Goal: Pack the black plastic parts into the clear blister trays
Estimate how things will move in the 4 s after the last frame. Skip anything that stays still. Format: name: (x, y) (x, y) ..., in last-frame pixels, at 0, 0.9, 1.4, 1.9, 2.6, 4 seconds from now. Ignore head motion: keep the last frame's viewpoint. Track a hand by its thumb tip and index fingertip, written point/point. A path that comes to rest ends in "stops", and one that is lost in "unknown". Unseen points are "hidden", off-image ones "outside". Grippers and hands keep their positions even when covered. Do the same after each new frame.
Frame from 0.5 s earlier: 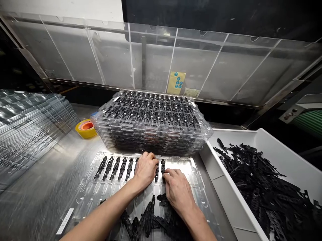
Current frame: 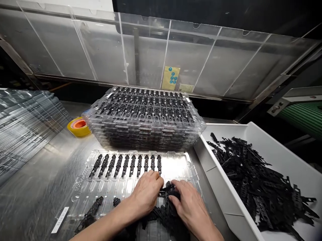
black plastic part: hidden (187, 191) (176, 164) (175, 169) hidden (175, 166)
left hand: (155, 190)/(160, 192) (164, 160)/(173, 158) (172, 164)/(175, 166) (174, 159)/(174, 166) (177, 169)/(180, 164) (183, 197)/(189, 198)
right hand: (174, 196)/(170, 182) (197, 191)/(197, 192) (188, 178)/(190, 163) unknown

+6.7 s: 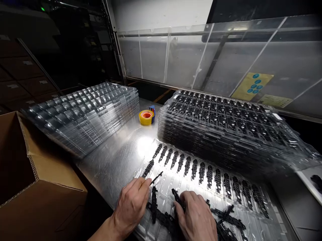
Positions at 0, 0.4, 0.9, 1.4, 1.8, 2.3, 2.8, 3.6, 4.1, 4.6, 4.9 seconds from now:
black plastic part: (156, 178) (156, 171) stops
black plastic part: (178, 199) (178, 189) (162, 175) stops
black plastic part: (154, 204) (154, 204) (154, 205) (155, 205) (168, 176) (168, 183) (160, 181) (172, 177) stops
black plastic part: hidden hidden hidden hidden hidden (207, 204) (179, 182) (183, 182) stops
black plastic part: hidden hidden hidden hidden hidden hidden hidden hidden (189, 219) (189, 186) (193, 189)
left hand: (146, 187)/(153, 181) (149, 176)/(153, 179) (153, 178)/(156, 181) (147, 194)/(151, 194) (166, 171)/(174, 177) (165, 174)/(180, 171) (158, 171)/(165, 172) (161, 187)/(166, 184) (174, 210)/(175, 215) (177, 190)/(183, 194) (184, 197)/(190, 197)
right hand: (177, 201)/(180, 204) (177, 187)/(178, 179) (164, 175)/(164, 170) (188, 206)/(189, 197) (200, 223)/(196, 209) (208, 211)/(206, 206) (180, 191)/(175, 191) (211, 230)/(214, 218) outside outside/(219, 230) (195, 196)/(188, 197)

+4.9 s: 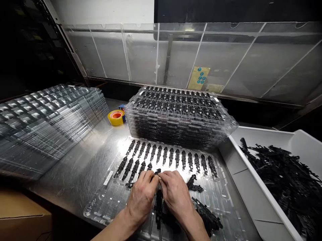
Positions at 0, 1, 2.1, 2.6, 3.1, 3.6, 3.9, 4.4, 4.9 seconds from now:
black plastic part: hidden (151, 181) (161, 173) hidden hidden hidden hidden hidden hidden
black plastic part: hidden hidden (142, 182) (164, 171) (169, 178) (169, 176) (171, 174) hidden hidden
black plastic part: hidden hidden hidden hidden hidden (181, 213) (193, 191) (178, 178) hidden
left hand: (154, 182)/(159, 181) (150, 185)/(151, 175) (140, 184)/(145, 180) (163, 173)/(165, 173) (165, 172)/(166, 175) (166, 181)/(170, 175) (170, 179)/(172, 176) (171, 176)/(175, 175) (185, 182)/(184, 183)
right hand: (163, 179)/(158, 181) (162, 175)/(160, 172) (162, 183)/(159, 184) (158, 216)/(160, 206) (163, 212)/(159, 215) (183, 218)/(178, 210) (193, 190)/(189, 187) (188, 182)/(180, 181) (199, 188)/(194, 177)

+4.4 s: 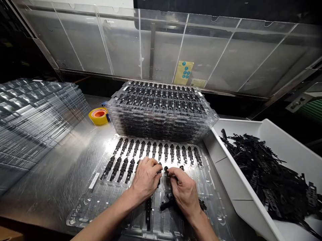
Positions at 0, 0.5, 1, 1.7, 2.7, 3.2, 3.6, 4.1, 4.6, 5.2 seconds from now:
black plastic part: hidden hidden (193, 177) (184, 173) (189, 179) stops
black plastic part: hidden hidden hidden hidden hidden (190, 193) (188, 183) (183, 177) stops
left hand: (159, 173)/(163, 171) (173, 176)/(173, 177) (182, 181)/(180, 179) (175, 168)/(178, 168) (172, 182)/(176, 185) (174, 180)/(176, 178) (176, 202)/(176, 200) (158, 189)/(165, 186) (168, 183)/(170, 185) (170, 207)/(173, 210)
right hand: (175, 176)/(168, 176) (186, 179)/(181, 170) (188, 176)/(186, 173) (187, 168)/(183, 168) (195, 177)/(190, 175) (199, 197)/(197, 199) (200, 179)/(193, 188) (184, 174)/(179, 165) (184, 174)/(179, 168) (193, 210)/(191, 208)

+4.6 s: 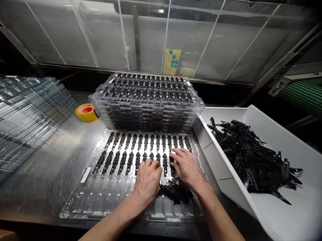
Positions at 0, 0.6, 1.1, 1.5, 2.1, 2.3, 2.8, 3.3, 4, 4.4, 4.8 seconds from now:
black plastic part: hidden hidden (169, 197) (169, 197) (178, 176) (180, 171) (188, 170) (184, 164) stops
black plastic part: hidden (180, 189) (199, 186) (196, 178) (202, 166) (196, 166) (193, 165) (191, 163) stops
left hand: (158, 170)/(160, 172) (159, 191)/(162, 194) (159, 203)/(166, 205) (161, 204)/(170, 202) (171, 169)/(177, 169) (176, 163)/(182, 165) (187, 162)/(185, 164) (156, 158)/(156, 159) (142, 170)/(145, 165) (142, 169)/(146, 165) (125, 159)/(129, 156)
right hand: (174, 161)/(168, 156) (181, 192)/(179, 190) (197, 186)/(196, 182) (199, 180)/(199, 179) (205, 167)/(207, 169) (198, 168)/(198, 169) (203, 172)/(197, 167) (191, 169)/(192, 170) (185, 170)/(183, 166) (190, 169)/(185, 162) (189, 168)/(187, 161)

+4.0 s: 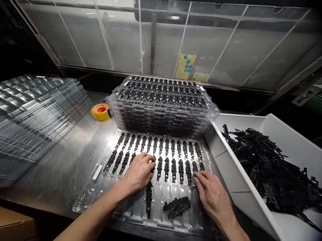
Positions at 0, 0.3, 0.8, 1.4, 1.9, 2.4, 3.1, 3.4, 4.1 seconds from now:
black plastic part: hidden hidden hidden hidden (177, 202) (202, 213) (218, 201) (217, 200) (227, 219)
black plastic part: hidden hidden hidden (177, 205) (182, 204) (223, 200) (219, 208) stops
left hand: (152, 173)/(155, 169) (151, 172)/(156, 168) (136, 160)/(140, 157) (150, 194)/(151, 197) (169, 205)/(176, 200) (183, 200)/(190, 205) (228, 225)/(222, 230) outside/(224, 228) (202, 197)/(204, 199)
right hand: (197, 178)/(194, 173) (201, 177)/(196, 169) (200, 176)/(198, 168) (184, 206)/(181, 198) (185, 203)/(184, 209) (234, 218)/(230, 213) outside/(255, 235) (315, 226)/(299, 204) (294, 164)/(293, 160)

